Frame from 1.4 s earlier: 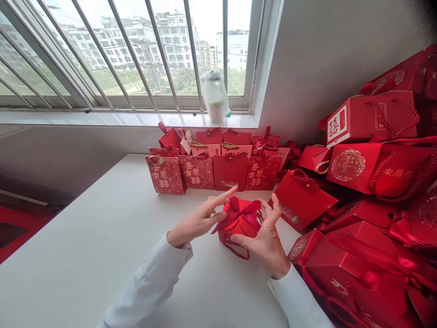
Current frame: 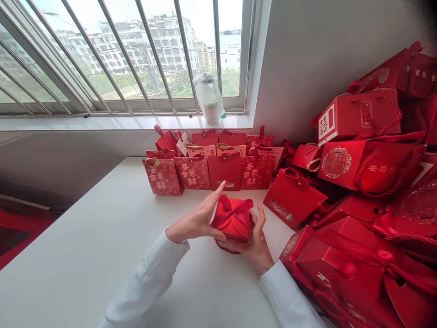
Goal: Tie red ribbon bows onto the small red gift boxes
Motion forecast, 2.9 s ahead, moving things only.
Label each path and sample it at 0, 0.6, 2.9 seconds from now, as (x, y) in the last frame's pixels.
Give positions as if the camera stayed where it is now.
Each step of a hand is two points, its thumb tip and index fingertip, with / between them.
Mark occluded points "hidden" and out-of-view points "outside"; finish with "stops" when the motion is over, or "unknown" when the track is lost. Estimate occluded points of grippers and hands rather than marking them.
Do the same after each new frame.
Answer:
left hand: (230, 240)/(226, 182) (212, 230)/(204, 191) (236, 224)/(229, 186)
right hand: (224, 238)/(260, 203) (223, 253)/(252, 219) (245, 248)/(248, 226)

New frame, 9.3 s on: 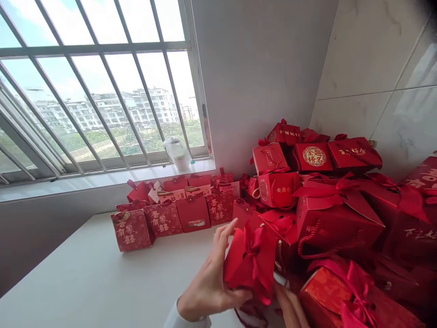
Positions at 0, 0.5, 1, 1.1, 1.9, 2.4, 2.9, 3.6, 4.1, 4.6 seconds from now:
small red gift box with bow: hidden (228, 277) (240, 262) (242, 261) (234, 250) stops
small red gift box with rope handles: (251, 263) (196, 259) (179, 279) (188, 283) (200, 273) (200, 272) (195, 270) (198, 268) (201, 266) (197, 274)
red satin ribbon: (252, 253) (193, 254) (174, 271) (187, 272) (200, 267) (199, 265) (197, 262) (201, 260) (202, 260) (196, 265)
left hand: (247, 292)/(238, 221) (208, 266)/(166, 242) (193, 284)/(146, 288) (208, 300)/(160, 291) (188, 267)/(192, 271) (189, 256)/(190, 261) (193, 260)/(196, 260) (197, 258)/(199, 257) (202, 263)/(202, 268) (199, 269)/(197, 255)

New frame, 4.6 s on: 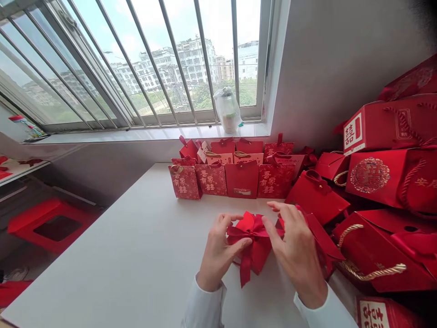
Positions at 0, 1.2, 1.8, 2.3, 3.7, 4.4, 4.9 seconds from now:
small red gift box with rope handles: (251, 243) (250, 246) (258, 246) (253, 245) (253, 247) (257, 251) (255, 250)
red satin ribbon: (251, 234) (247, 236) (263, 237) (256, 236) (253, 236) (252, 230) (254, 228)
left hand: (249, 236)/(247, 222) (246, 249)/(233, 239) (255, 238)/(263, 245) (249, 238)/(241, 217) (236, 221)/(233, 221) (247, 223)/(248, 231) (250, 228)/(250, 235)
right hand: (265, 219)/(265, 209) (256, 220)/(257, 216) (259, 220)/(258, 212) (258, 220)/(257, 210) (259, 223)/(261, 214) (260, 227)/(258, 216) (260, 225)/(257, 212)

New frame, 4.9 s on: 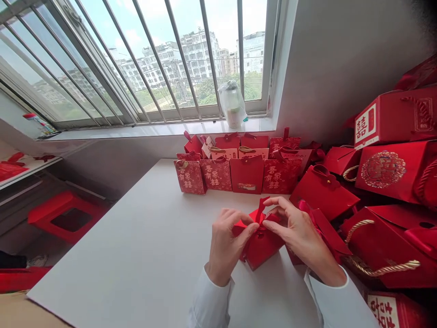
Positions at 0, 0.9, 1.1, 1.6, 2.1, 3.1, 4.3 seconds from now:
red satin ribbon: (259, 221) (257, 217) (259, 221) (261, 220) (257, 227) (281, 241) (261, 233)
left hand: (256, 221)/(255, 228) (259, 230)/(258, 220) (252, 229)/(249, 222) (250, 228)/(258, 226) (255, 238)/(260, 229) (244, 221)/(248, 224) (255, 237)/(245, 247)
right hand: (266, 218)/(262, 206) (264, 215)/(260, 204) (267, 210)/(262, 203) (272, 206)/(263, 200) (258, 214)/(258, 209) (355, 225)/(389, 213) (272, 236)/(270, 228)

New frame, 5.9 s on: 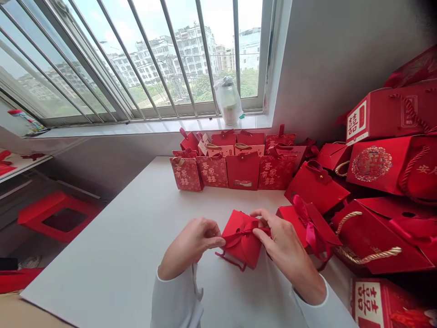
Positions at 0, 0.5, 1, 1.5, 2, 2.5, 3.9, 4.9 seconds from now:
small red gift box with rope handles: (242, 240) (244, 243) (248, 237) (246, 235) (248, 233) (247, 233) (247, 236) (244, 244)
red satin ribbon: (242, 232) (240, 236) (245, 228) (242, 225) (244, 226) (251, 213) (249, 211) (235, 222)
left hand: (224, 238)/(218, 248) (229, 245)/(212, 246) (240, 236)/(225, 240) (235, 231)/(227, 234) (235, 242)/(228, 240) (256, 220)/(256, 218) (254, 229)/(249, 209) (247, 221)/(248, 206)
right hand: (258, 226)/(250, 220) (255, 228)/(255, 236) (260, 207)/(259, 213) (257, 215)/(253, 204) (260, 214)/(256, 203) (259, 211)/(255, 204) (253, 197)/(259, 186) (241, 218)/(231, 221)

